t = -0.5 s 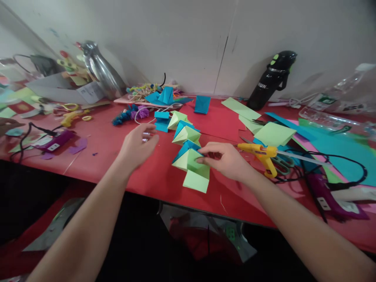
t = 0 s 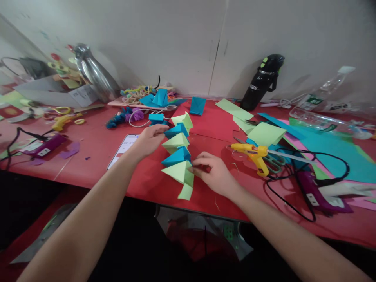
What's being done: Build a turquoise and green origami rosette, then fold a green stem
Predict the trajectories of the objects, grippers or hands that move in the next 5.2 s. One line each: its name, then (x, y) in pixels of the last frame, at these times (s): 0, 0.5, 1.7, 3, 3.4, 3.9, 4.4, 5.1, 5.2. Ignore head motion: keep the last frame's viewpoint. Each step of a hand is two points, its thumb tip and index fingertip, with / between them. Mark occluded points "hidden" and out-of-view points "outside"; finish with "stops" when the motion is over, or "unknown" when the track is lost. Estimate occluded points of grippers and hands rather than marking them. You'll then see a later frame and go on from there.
green and turquoise origami chain: (178, 146) (177, 143) (177, 140) (181, 135) stops
turquoise origami module: (197, 106) (197, 106) (197, 106) (201, 103) (194, 94) (211, 183) (221, 186) stops
left hand: (167, 135)/(171, 128) (173, 126)/(175, 121) (153, 163)/(158, 133) (163, 159)/(167, 133) (161, 164)/(160, 136) (186, 163)/(184, 163) (154, 129)/(161, 128) (171, 133)/(176, 134) (173, 131)/(178, 129)
right hand: (191, 167)/(191, 169) (179, 165)/(170, 164) (217, 169)/(220, 154) (206, 101)/(203, 101) (210, 96)/(212, 94) (221, 174)/(222, 173) stops

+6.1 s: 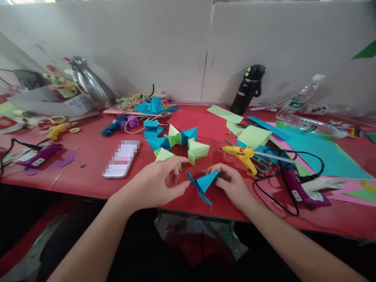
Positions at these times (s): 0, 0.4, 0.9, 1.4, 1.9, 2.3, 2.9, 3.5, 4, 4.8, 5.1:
turquoise origami module: (203, 183) (209, 174) (204, 191) (198, 185) (194, 184) (179, 180) (176, 177) (172, 178) (164, 179) (161, 191) (161, 191)
left hand: (186, 182)/(190, 164) (207, 204)/(202, 167) (192, 180)/(198, 180) (174, 175)/(183, 155) (173, 166)/(174, 166) (168, 169)/(172, 164) (171, 178)/(173, 168) (163, 170)/(167, 166) (152, 168)/(157, 167) (154, 167)/(154, 163) (153, 170)/(153, 161)
right hand: (211, 178)/(212, 175) (213, 183)/(224, 187) (219, 187)/(215, 172) (208, 187)/(196, 173) (201, 180)/(194, 178) (186, 174)/(178, 173) (179, 170)/(176, 168) (179, 174)/(175, 167) (173, 180)/(170, 166) (220, 185)/(224, 190) (245, 168)/(259, 169)

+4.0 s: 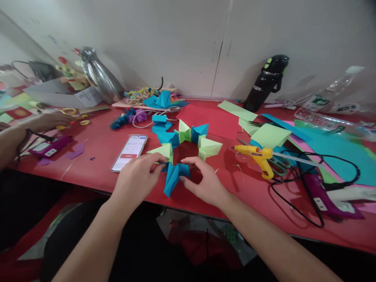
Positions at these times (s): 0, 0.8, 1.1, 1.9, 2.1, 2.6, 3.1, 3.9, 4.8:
turquoise origami module: (173, 176) (169, 189) stops
yellow hot glue gun: (260, 156) (260, 156) (259, 155) (239, 175) (217, 174) (201, 166) (191, 167) (190, 165) (190, 163)
left hand: (161, 164)/(166, 163) (162, 164)/(163, 159) (162, 166)/(162, 157) (163, 173)/(167, 173) (163, 174)/(165, 167) (156, 177)/(170, 162) (156, 174)/(164, 157) stops
right hand: (183, 178)/(181, 163) (234, 186)/(239, 192) (261, 170)/(276, 171) (231, 184)/(229, 182) (211, 181)/(209, 180) (198, 174)/(194, 173) (195, 174)/(194, 175) (195, 173)/(196, 175) (194, 171)/(197, 173)

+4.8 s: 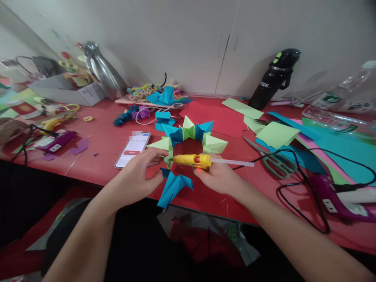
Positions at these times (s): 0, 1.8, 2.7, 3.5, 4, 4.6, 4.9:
turquoise origami module: (174, 186) (174, 186) (174, 186) (174, 186) (178, 183) (180, 175) (179, 171)
yellow hot glue gun: (195, 161) (283, 139) (266, 130) (258, 129) stops
left hand: (162, 172)/(169, 156) (161, 173)/(173, 155) (163, 173)/(173, 150) (162, 165)/(176, 155) (163, 160)/(173, 156) (159, 170)/(169, 154) (164, 167)/(168, 155)
right hand: (199, 169)/(201, 171) (268, 145)/(268, 143) (264, 140)/(265, 132) (205, 195)/(204, 173) (186, 189)/(189, 184) (186, 182)/(177, 172) (185, 176)/(176, 167)

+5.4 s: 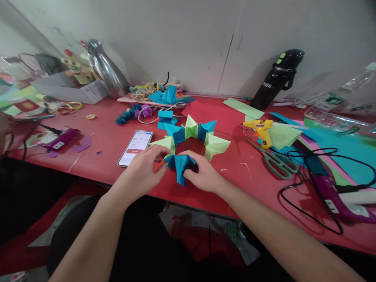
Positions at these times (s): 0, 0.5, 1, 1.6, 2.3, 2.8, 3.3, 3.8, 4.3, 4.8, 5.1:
turquoise origami module: (180, 166) (179, 164) (179, 164) (174, 164) (172, 160) (172, 162) (173, 162) (173, 161) (173, 158) (175, 155) (174, 154)
left hand: (167, 163)/(172, 155) (169, 163)/(171, 156) (167, 159)/(169, 155) (171, 160)/(170, 155) (164, 162)/(159, 144) (164, 158)/(163, 147) (166, 157)/(172, 150) (166, 156)/(171, 152) (163, 160)/(164, 143) (164, 158)/(161, 145) (164, 157)/(158, 160)
right hand: (186, 172)/(177, 162) (184, 170)/(175, 158) (183, 170)/(175, 157) (175, 168)/(177, 159) (174, 158)/(178, 160) (175, 159)/(175, 161) (174, 161)/(175, 163) (173, 165)/(176, 165) (175, 161)/(180, 164) stops

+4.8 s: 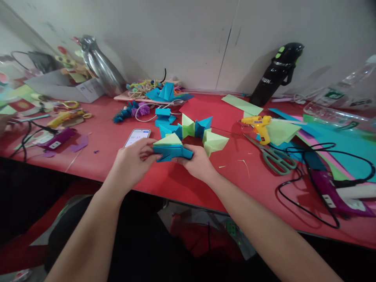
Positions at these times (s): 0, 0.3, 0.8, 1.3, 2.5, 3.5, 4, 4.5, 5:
turquoise origami module: (172, 153) (171, 152) (173, 149) (172, 151) (177, 162) stops
turquoise origami module: (164, 116) (164, 116) (164, 116) (164, 116) (164, 116) (164, 116) (164, 116) (164, 114) (146, 84)
left hand: (161, 156)/(158, 143) (161, 155)/(155, 159) (164, 154)/(157, 159) (162, 155)/(156, 156) (169, 174)/(153, 149) (188, 151)/(190, 151) (188, 152)/(195, 151) (163, 111)/(163, 104) (139, 85)/(140, 90)
right hand: (173, 158)/(177, 158) (172, 159)/(173, 155) (173, 155)/(176, 152) (171, 157)/(176, 153) (179, 167)/(182, 148) (255, 158)/(262, 171) (238, 169)/(241, 176) stops

